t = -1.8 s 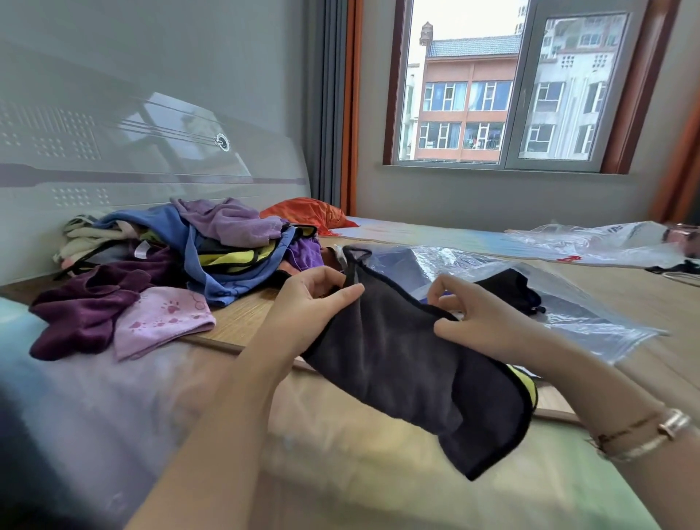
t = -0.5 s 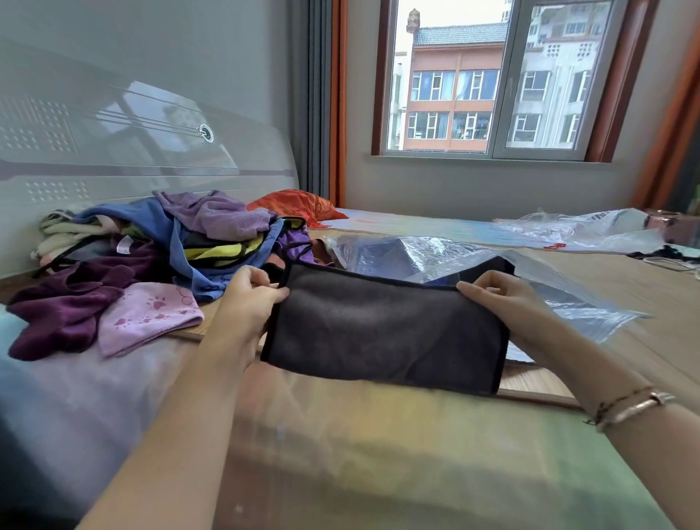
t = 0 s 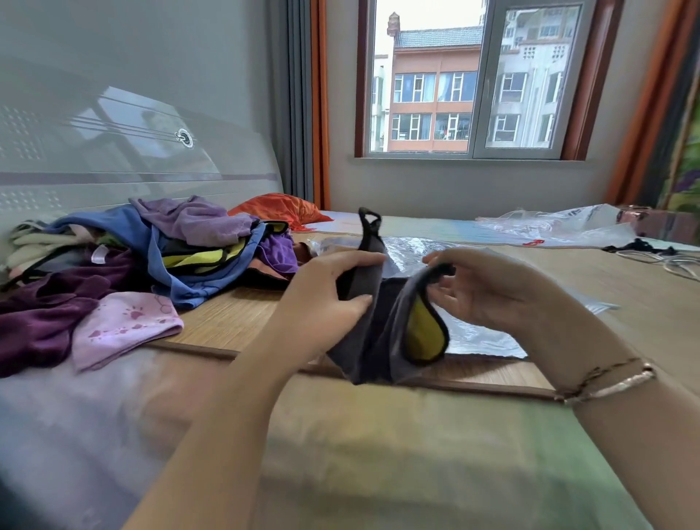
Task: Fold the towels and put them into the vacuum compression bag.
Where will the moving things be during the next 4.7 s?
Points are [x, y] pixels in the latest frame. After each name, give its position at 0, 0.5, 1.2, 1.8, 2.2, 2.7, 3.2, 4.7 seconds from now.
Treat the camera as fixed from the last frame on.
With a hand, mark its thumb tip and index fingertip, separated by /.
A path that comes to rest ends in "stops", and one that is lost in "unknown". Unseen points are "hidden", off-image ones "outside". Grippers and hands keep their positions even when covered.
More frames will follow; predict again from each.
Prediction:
dark gray and yellow towel: [388, 322] [403, 309] [474, 325] [452, 270] [462, 275] [449, 267] [462, 269] [462, 269]
pink paw-print towel: [124, 327] [124, 327] [124, 327] [124, 327] [124, 327] [124, 327] [124, 327] [256, 323]
clear vacuum compression bag: [459, 301] [459, 301] [456, 290] [459, 276] [452, 279] [441, 269] [439, 278] [515, 282]
left hand: [370, 290]/[388, 251] [387, 286]/[401, 253] [417, 289]/[437, 273] [405, 264]/[432, 213] [402, 271]/[430, 221] [396, 270]/[423, 229] [391, 283]/[421, 253] [211, 345]/[206, 322]
right hand: [424, 262]/[431, 258] [428, 268]/[414, 247] [500, 312]/[485, 296] [455, 273]/[466, 250] [468, 292]/[484, 269] [428, 287]/[444, 260] [434, 302]/[432, 287] [258, 296]/[239, 304]

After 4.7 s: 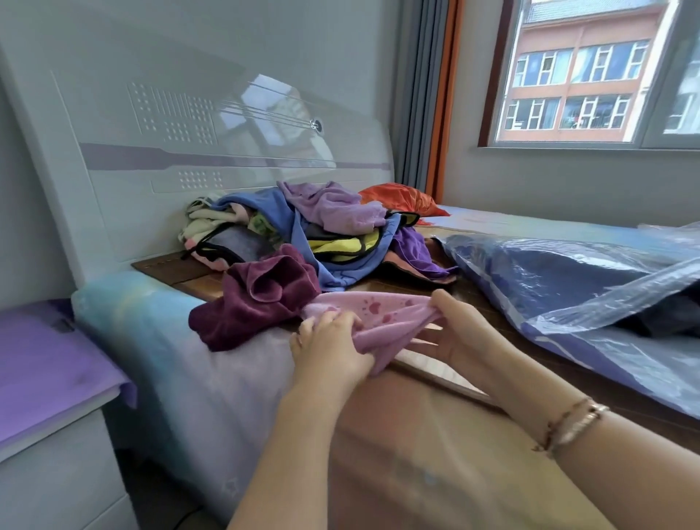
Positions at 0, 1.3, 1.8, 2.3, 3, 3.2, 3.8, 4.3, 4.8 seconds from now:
pink paw-print towel: [377, 319] [636, 305] [681, 336] outside outside outside outside [693, 300] [680, 296]
clear vacuum compression bag: [585, 301] [585, 301] [585, 301] [585, 301] [585, 301] [585, 301] outside outside outside
left hand: [369, 348]/[362, 320] outside/[656, 336] outside outside outside outside [670, 292]/outside [665, 299]/outside [637, 308]/outside
right hand: [424, 301]/[402, 307] outside outside outside outside outside outside [644, 323]/[675, 286] [623, 315]/[628, 284]

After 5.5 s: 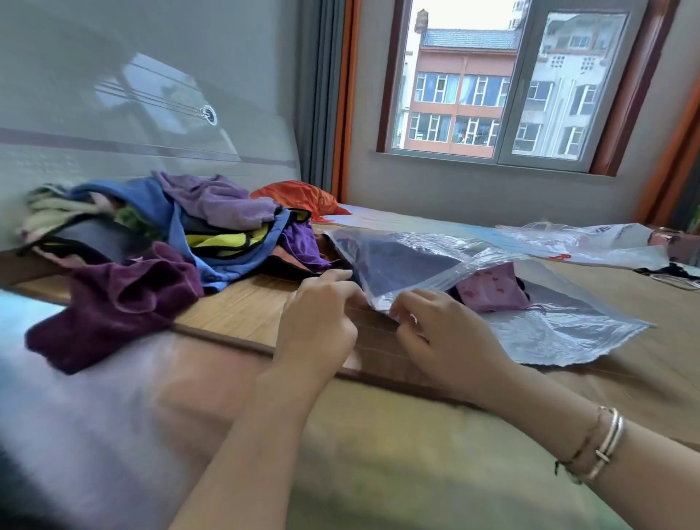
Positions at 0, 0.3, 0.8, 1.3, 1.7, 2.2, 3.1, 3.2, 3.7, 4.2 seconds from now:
maroon towel: [115, 304] [115, 304] [131, 292] [290, 356] [372, 400] [365, 425] [379, 439] [378, 441] [399, 425] [407, 424]
left hand: [331, 312]/[367, 300] [185, 322]/[214, 297] [137, 306]/[107, 291] [274, 301]/[283, 298] [335, 349]/[342, 351] [334, 343]/[340, 352] [378, 319]/[382, 288] [390, 329]/[395, 292] [345, 346]/[359, 337] [408, 292]/[412, 293]
right hand: [402, 319]/[395, 321] [247, 324]/[244, 316] [174, 295]/[178, 295] [335, 254]/[334, 257] [419, 280]/[430, 279] [428, 356]/[401, 322] [380, 331]/[385, 347] [382, 330]/[387, 342] [442, 292]/[451, 317] [419, 294]/[421, 308]

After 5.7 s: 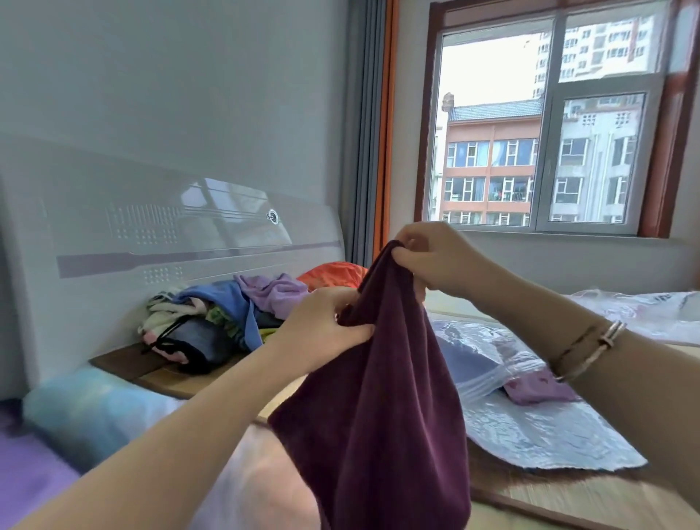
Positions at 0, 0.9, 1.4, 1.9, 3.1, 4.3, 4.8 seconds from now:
maroon towel: [388, 410] [308, 285] [304, 392] [316, 412] [307, 413] [310, 415] [312, 418]
left hand: [384, 328]/[375, 319] [227, 230]/[234, 225] [223, 413]/[230, 418] [247, 375]/[250, 379] [334, 398]/[330, 385] [335, 403]/[343, 388] [336, 403]/[342, 388]
right hand: [394, 248]/[391, 261] [387, 228]/[380, 228] [383, 378]/[391, 386] [379, 368]/[382, 376] [358, 401]/[351, 389] [360, 399]/[335, 389] [363, 381]/[360, 381]

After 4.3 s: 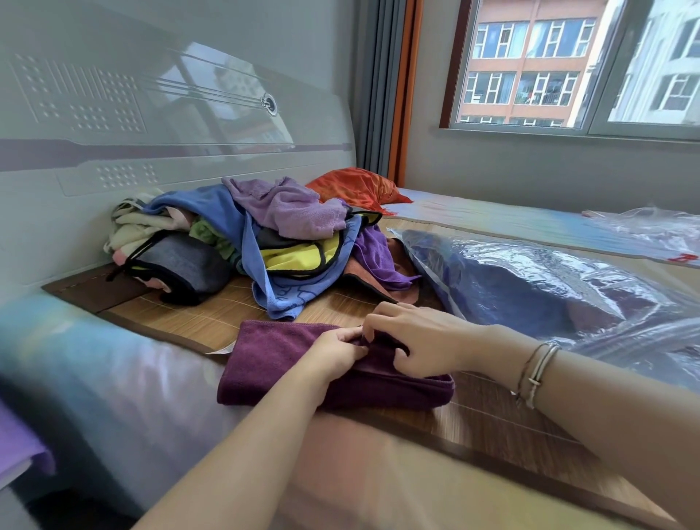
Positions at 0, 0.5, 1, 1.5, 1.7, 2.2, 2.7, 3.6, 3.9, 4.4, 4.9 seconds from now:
maroon towel: [334, 368] [336, 367] [342, 367] [344, 362] [339, 361] [281, 361] [327, 318] outside outside [515, 335] [557, 334]
clear vacuum compression bag: [563, 306] [563, 306] [563, 306] [563, 306] [563, 306] [563, 306] [563, 306] [621, 326] [600, 324] [599, 331] [588, 328]
left hand: [366, 352]/[375, 331] [368, 351]/[373, 331] [368, 350]/[369, 326] [379, 290]/[361, 294] [318, 317]/[330, 321] [237, 310]/[238, 349] [325, 297]/[317, 270] outside [623, 342]/[603, 339] [582, 329]/[579, 333] [572, 309]/[550, 313]
right hand: [403, 353]/[368, 337] [401, 322]/[398, 323] [423, 297]/[424, 298] [407, 294]/[438, 306] [394, 317]/[417, 293] [281, 298]/[285, 290] [351, 323]/[344, 258] outside outside [539, 312]/[533, 299] [555, 377]/[571, 331]

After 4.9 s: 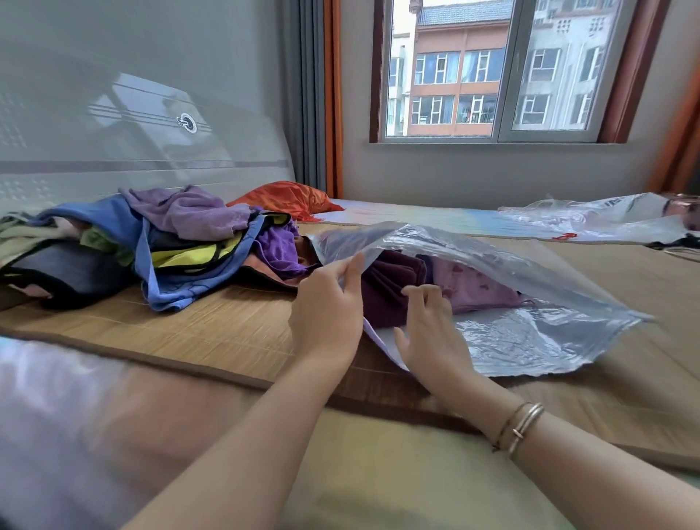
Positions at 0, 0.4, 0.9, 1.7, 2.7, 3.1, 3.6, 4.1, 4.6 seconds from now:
gray and yellow towel: [194, 255] [194, 255] [194, 255] [194, 255] [191, 269] [215, 315] [264, 356] [282, 379] [279, 358]
clear vacuum compression bag: [465, 295] [464, 298] [464, 296] [453, 287] stops
left hand: [361, 250]/[364, 263] [354, 248]/[362, 260] [351, 251]/[360, 258] [136, 317]/[154, 302] [138, 325]/[130, 304] [194, 337]/[213, 287] [264, 347]/[221, 346] [246, 359]/[222, 330] [251, 274]/[263, 276]
right hand: [397, 325]/[406, 284] [360, 319]/[359, 275] [348, 301]/[353, 262] [200, 312]/[194, 301] [199, 284]/[186, 294] [252, 369]/[225, 334] [275, 395]/[251, 410] [266, 422]/[254, 442] [287, 332]/[273, 329]

